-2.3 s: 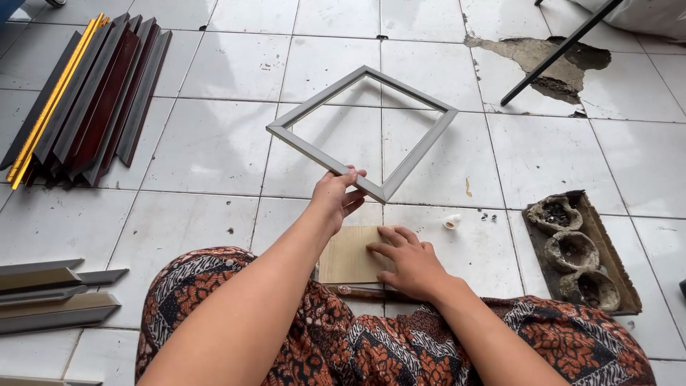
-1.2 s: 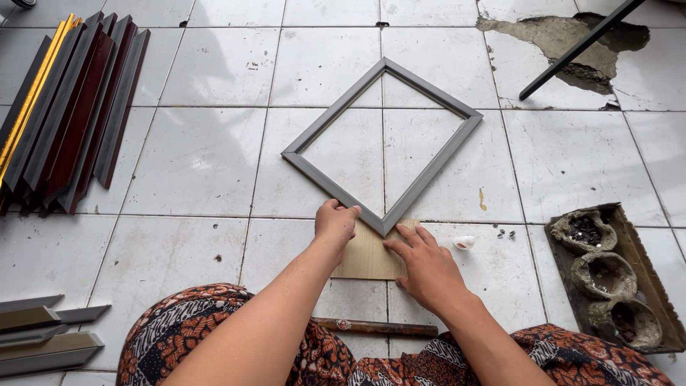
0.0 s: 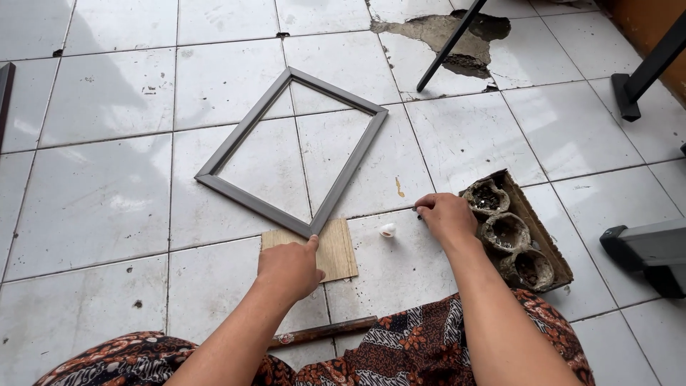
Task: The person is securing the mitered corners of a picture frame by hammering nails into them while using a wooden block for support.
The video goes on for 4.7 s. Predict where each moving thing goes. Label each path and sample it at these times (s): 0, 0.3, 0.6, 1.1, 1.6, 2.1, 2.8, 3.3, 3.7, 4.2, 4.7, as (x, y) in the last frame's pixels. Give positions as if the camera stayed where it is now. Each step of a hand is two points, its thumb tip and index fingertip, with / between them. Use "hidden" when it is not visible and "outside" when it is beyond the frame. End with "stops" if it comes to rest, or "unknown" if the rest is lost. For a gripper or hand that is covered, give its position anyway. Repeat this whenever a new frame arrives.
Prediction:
wooden-handled hammer: (311, 333) (311, 333) (311, 333) (311, 333) (311, 333) (311, 333) (311, 333) (311, 333) (311, 333) (311, 333) (305, 307)
small metal nail: hidden hidden hidden (306, 216) (297, 230) stops
left hand: (315, 271)/(310, 242) (315, 270)/(311, 243) (317, 275)/(309, 244) (311, 280)/(309, 244) (301, 290)/(305, 248) (299, 289)/(302, 248) (316, 300)/(303, 253) (319, 298)/(305, 250) (323, 302)/(305, 253) (237, 304)/(245, 302) (230, 303)/(236, 297)
right hand: (425, 213)/(418, 208) (422, 214)/(415, 210) (422, 203)/(422, 201) (311, 218)/(306, 210) (305, 231)/(296, 202) (303, 234)/(294, 206) (309, 234)/(303, 218) (309, 232)/(303, 229) (309, 233)/(304, 225) (286, 293)/(281, 281) (306, 318)/(310, 304)

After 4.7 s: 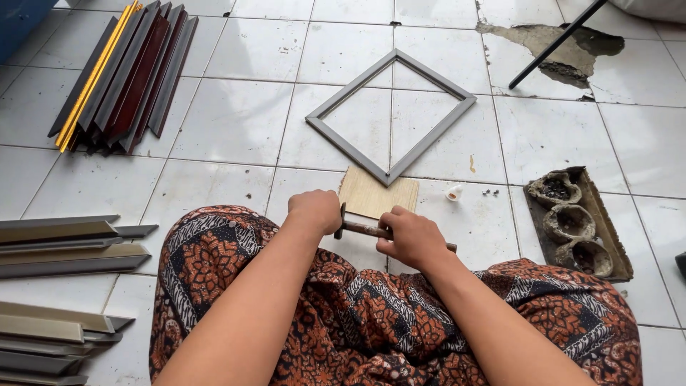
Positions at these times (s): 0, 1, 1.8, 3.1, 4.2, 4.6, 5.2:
flat wooden block: (377, 195) (377, 195) (377, 195) (374, 191) (377, 180) stops
wooden-handled hammer: (381, 233) (408, 185) (409, 180) (404, 202) (393, 222) (404, 236) (404, 236)
left hand: (324, 213)/(326, 214) (376, 215)/(383, 190) (379, 219)/(384, 190) (378, 211)/(386, 185) (389, 190)/(384, 173) (395, 200)/(384, 179) (397, 200)/(384, 180)
right hand: (381, 240)/(385, 232) (414, 202)/(411, 178) (411, 195)/(411, 170) (382, 209)/(397, 213) (388, 235)/(400, 233) (517, 162)/(519, 156) (503, 200)/(497, 190)

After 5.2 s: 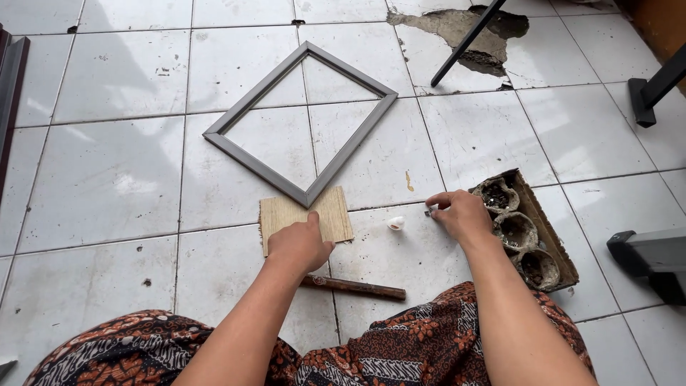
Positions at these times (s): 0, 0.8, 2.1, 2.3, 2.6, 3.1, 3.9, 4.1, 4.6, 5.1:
wooden-handled hammer: (343, 285) (343, 285) (343, 285) (343, 285) (343, 285) (317, 283) (321, 228) (317, 229) (311, 226) (313, 224)
small metal nail: (428, 212) (326, 174) (295, 201) (291, 208) stops
left hand: (325, 242)/(309, 217) (322, 245)/(306, 212) (312, 250)/(300, 219) (304, 255)/(300, 225) (280, 229)/(270, 205) (271, 237)/(258, 215) (295, 248)/(298, 216) (294, 246)/(296, 213) (295, 250)/(297, 212) (295, 252)/(297, 213)
right hand: (437, 216)/(430, 206) (330, 179)/(328, 173) (303, 203)/(296, 178) (308, 199)/(307, 176) (314, 250)/(317, 236) (333, 295)/(335, 279) (337, 252)/(327, 217) (336, 254)/(324, 218) (329, 253)/(316, 221) (330, 250)/(316, 217)

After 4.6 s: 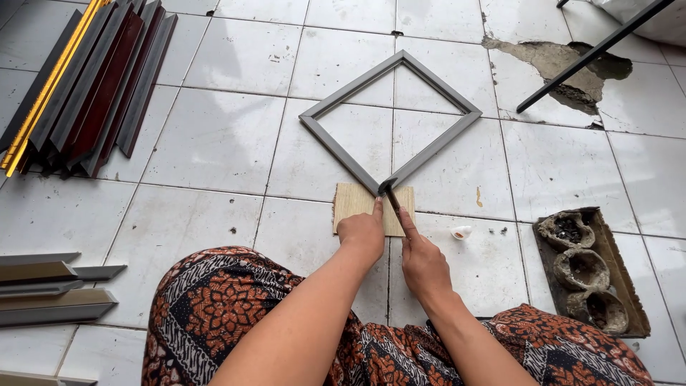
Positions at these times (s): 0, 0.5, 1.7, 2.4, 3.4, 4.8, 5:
gray picture frame: (390, 119) (390, 119) (390, 119) (390, 119) (404, 125) (377, 116) (351, 122)
wooden-handled hammer: (399, 211) (403, 209) (410, 212) (381, 278) stops
left hand: (368, 234)/(375, 200) (367, 236)/(374, 202) (367, 233)/(374, 202) (373, 210)/(380, 187) (380, 151)/(370, 179) (331, 135)/(356, 143) (308, 136)/(332, 146)
right hand: (407, 240)/(400, 209) (411, 237)/(404, 205) (412, 234)/(414, 214) (384, 249)/(382, 255) (429, 177)/(410, 177) (468, 162)/(455, 164) (455, 163)/(450, 170)

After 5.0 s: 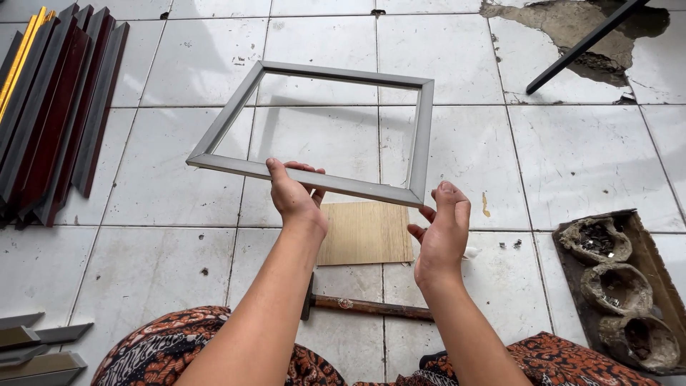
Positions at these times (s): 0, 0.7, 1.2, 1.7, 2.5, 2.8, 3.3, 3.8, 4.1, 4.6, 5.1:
gray picture frame: (322, 129) (357, 127) (351, 126) (353, 129) (350, 128) (352, 127) (342, 128) stops
left hand: (265, 159)/(296, 167) (362, 185)/(352, 190) (352, 183)/(344, 188) (369, 201)/(358, 202) (363, 200)/(346, 202) (363, 203)/(345, 203) (360, 205)/(344, 209) (383, 270)/(365, 241) (385, 286)/(368, 257) (370, 276)/(354, 241) (371, 272)/(355, 242)
right hand: (445, 182)/(442, 183) (413, 191)/(425, 191) (396, 202)/(385, 224) (401, 205)/(400, 202) (394, 210)/(388, 208) (385, 213)/(390, 207) (390, 215)/(400, 206) (390, 240)/(392, 228) (494, 218)/(492, 205) (539, 268)/(531, 254) (533, 260)/(527, 251)

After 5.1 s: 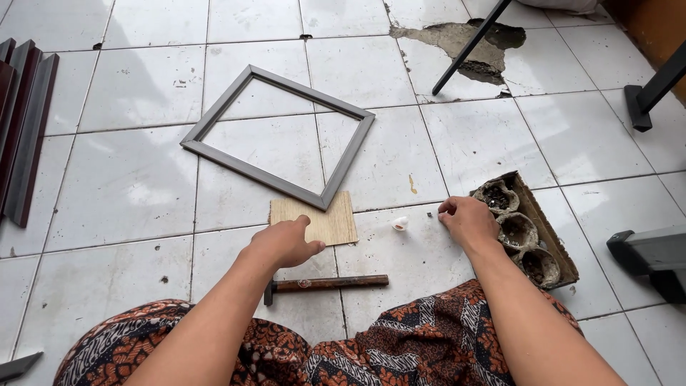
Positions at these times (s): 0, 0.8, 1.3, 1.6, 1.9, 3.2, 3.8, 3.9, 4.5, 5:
right hand: (446, 219)/(441, 214) (515, 236)/(515, 229) (508, 224)/(511, 222) (506, 222)/(506, 220) (505, 221)/(505, 223) (467, 209)/(462, 206) (447, 213)/(445, 212) (471, 203)/(467, 201) (455, 212)/(456, 212) (510, 226)/(514, 218)

